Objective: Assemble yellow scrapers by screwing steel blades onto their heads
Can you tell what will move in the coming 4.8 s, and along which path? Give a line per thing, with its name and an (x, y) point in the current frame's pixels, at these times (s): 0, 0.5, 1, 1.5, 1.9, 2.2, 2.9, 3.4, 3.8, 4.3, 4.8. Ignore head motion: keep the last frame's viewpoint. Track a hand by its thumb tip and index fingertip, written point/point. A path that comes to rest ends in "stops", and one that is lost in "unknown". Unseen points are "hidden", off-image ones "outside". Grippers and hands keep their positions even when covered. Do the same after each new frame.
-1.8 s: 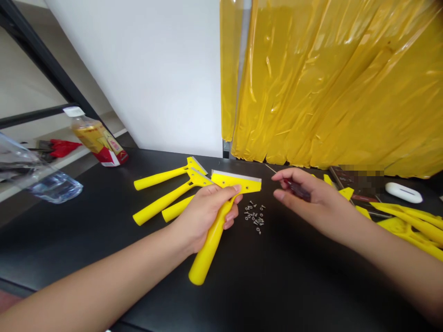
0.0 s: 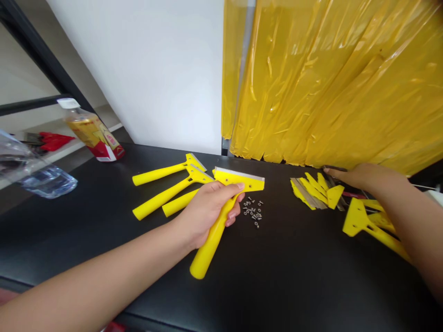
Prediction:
small screwdriver with dark red handle: hidden hidden hidden (323, 174) (289, 177) (283, 181) (285, 183) (286, 184) (284, 184) (283, 184) (287, 186)

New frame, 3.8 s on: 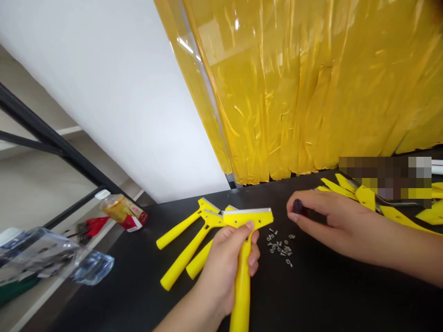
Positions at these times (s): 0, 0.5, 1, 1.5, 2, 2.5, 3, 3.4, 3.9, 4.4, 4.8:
yellow scraper with steel blade: (244, 263) (242, 262) (244, 273) (244, 272) (247, 281) (246, 278) (252, 285) (253, 287) (253, 289) (251, 291) (250, 287)
small screwdriver with dark red handle: (297, 207) (296, 208) (300, 209) (300, 208) (325, 208) (304, 199) (310, 210) (306, 214) (307, 223) (304, 241) (309, 240)
small steel screw: hidden hidden hidden hidden (286, 234) (278, 233) (272, 232) (269, 237) (274, 240) (270, 249) (269, 242)
left hand: (254, 218)/(252, 240) (253, 221)/(255, 242) (256, 220)/(255, 238) (256, 220)/(257, 240) (262, 226)/(259, 243) (261, 225)/(258, 241) (271, 233)/(268, 251) (271, 233)/(267, 248) (274, 235)/(270, 251) (274, 237)/(269, 259) (272, 236)/(268, 258)
right hand: (288, 214)/(294, 222) (291, 215)/(296, 224) (295, 216)/(298, 223) (297, 217)/(299, 222) (316, 215)/(311, 213) (297, 200)/(301, 206) (306, 212)/(300, 209) (302, 217)/(297, 215) (307, 228)/(296, 213) (305, 252)/(312, 253) (308, 248)/(340, 254)

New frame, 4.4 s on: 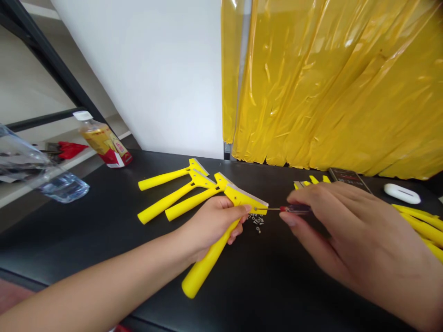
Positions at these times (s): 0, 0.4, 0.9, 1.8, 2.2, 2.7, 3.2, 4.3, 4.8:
yellow scraper with steel blade: (221, 240) (220, 237) (220, 234) (219, 235) (220, 235) (219, 237) (222, 237) (229, 232) (243, 260)
small steel screw: (254, 209) (252, 207) (251, 205) (251, 205) (251, 207) (250, 207) (253, 206) (260, 202) (292, 254)
left hand: (255, 206)/(245, 221) (253, 205)/(243, 220) (252, 202)/(242, 217) (251, 204)/(241, 218) (251, 204)/(242, 218) (251, 206)/(242, 220) (254, 202)/(241, 217) (253, 197)/(253, 213) (281, 239)/(284, 264)
right hand: (286, 217)/(291, 220) (287, 217)/(311, 228) (289, 207)/(299, 207) (286, 202)/(295, 204) (286, 209)/(293, 211) (283, 211)/(296, 220) (286, 200)/(313, 219) (275, 205)/(273, 212) (264, 213)/(269, 222)

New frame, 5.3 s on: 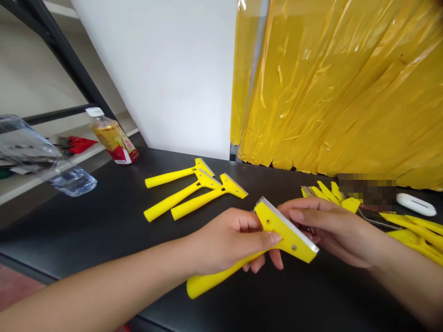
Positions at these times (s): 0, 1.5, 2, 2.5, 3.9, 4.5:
yellow scraper with steel blade: (244, 255) (234, 223) (232, 223) (234, 219) (234, 220) (236, 229)
small screwdriver with dark red handle: hidden (305, 189) (290, 206) (288, 210) (291, 206) (321, 200)
small steel screw: (293, 247) (264, 197) (260, 194) (262, 195) (264, 197) (269, 209)
left hand: (285, 238)/(286, 257) (248, 189)/(245, 194) (244, 189)/(243, 191) (249, 187)/(243, 192) (249, 189)/(244, 195) (249, 193)/(249, 201)
right hand: (285, 213)/(275, 227) (297, 186)/(289, 183) (290, 204)/(291, 208) (285, 210)/(285, 215) (288, 204)/(290, 210) (327, 199)/(325, 201)

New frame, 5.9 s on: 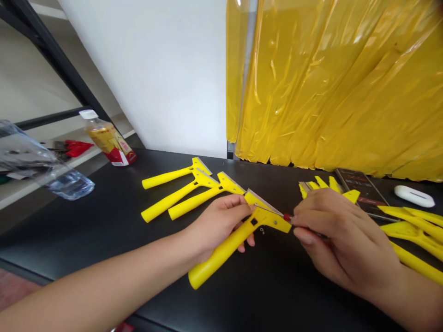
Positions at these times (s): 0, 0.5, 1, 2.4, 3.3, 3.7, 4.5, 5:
yellow scraper with steel blade: (237, 238) (237, 239) (237, 236) (237, 237) (239, 240) (235, 226) (231, 220) (231, 221)
small screwdriver with dark red handle: (289, 219) (301, 207) (300, 210) (307, 201) (300, 222) (292, 206) (288, 202) (288, 201)
small steel screw: (275, 222) (276, 224) (276, 223) (275, 222) (277, 224) (265, 204) hidden hidden
small steel screw: (254, 206) (254, 202) (257, 210) (259, 207) (259, 209) (249, 194) (245, 188) (245, 188)
left hand: (260, 207)/(258, 214) (256, 208)/(256, 215) (261, 209)/(256, 215) (261, 206)/(258, 210) (265, 211)/(262, 217) (256, 196)/(247, 203) (249, 189)/(242, 195) (250, 191)/(243, 198)
right hand: (290, 226)/(291, 230) (306, 211)/(305, 214) (299, 209)/(305, 210) (310, 198)/(312, 198) (301, 223)/(307, 243) (292, 216)/(300, 218) (289, 208)/(297, 208) (289, 208)/(296, 206)

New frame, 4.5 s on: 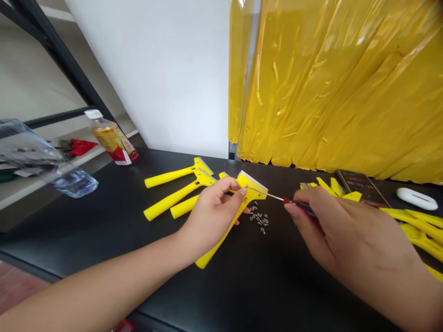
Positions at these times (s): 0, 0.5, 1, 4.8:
yellow scraper with steel blade: (232, 219) (232, 221) (231, 220) (208, 189)
left hand: (251, 189)/(244, 195) (252, 191)/(245, 197) (251, 190)/(244, 196) (274, 229)/(284, 210)
right hand: (290, 208)/(298, 208) (290, 207)/(297, 206) (287, 209)/(295, 207) (318, 230)/(315, 241)

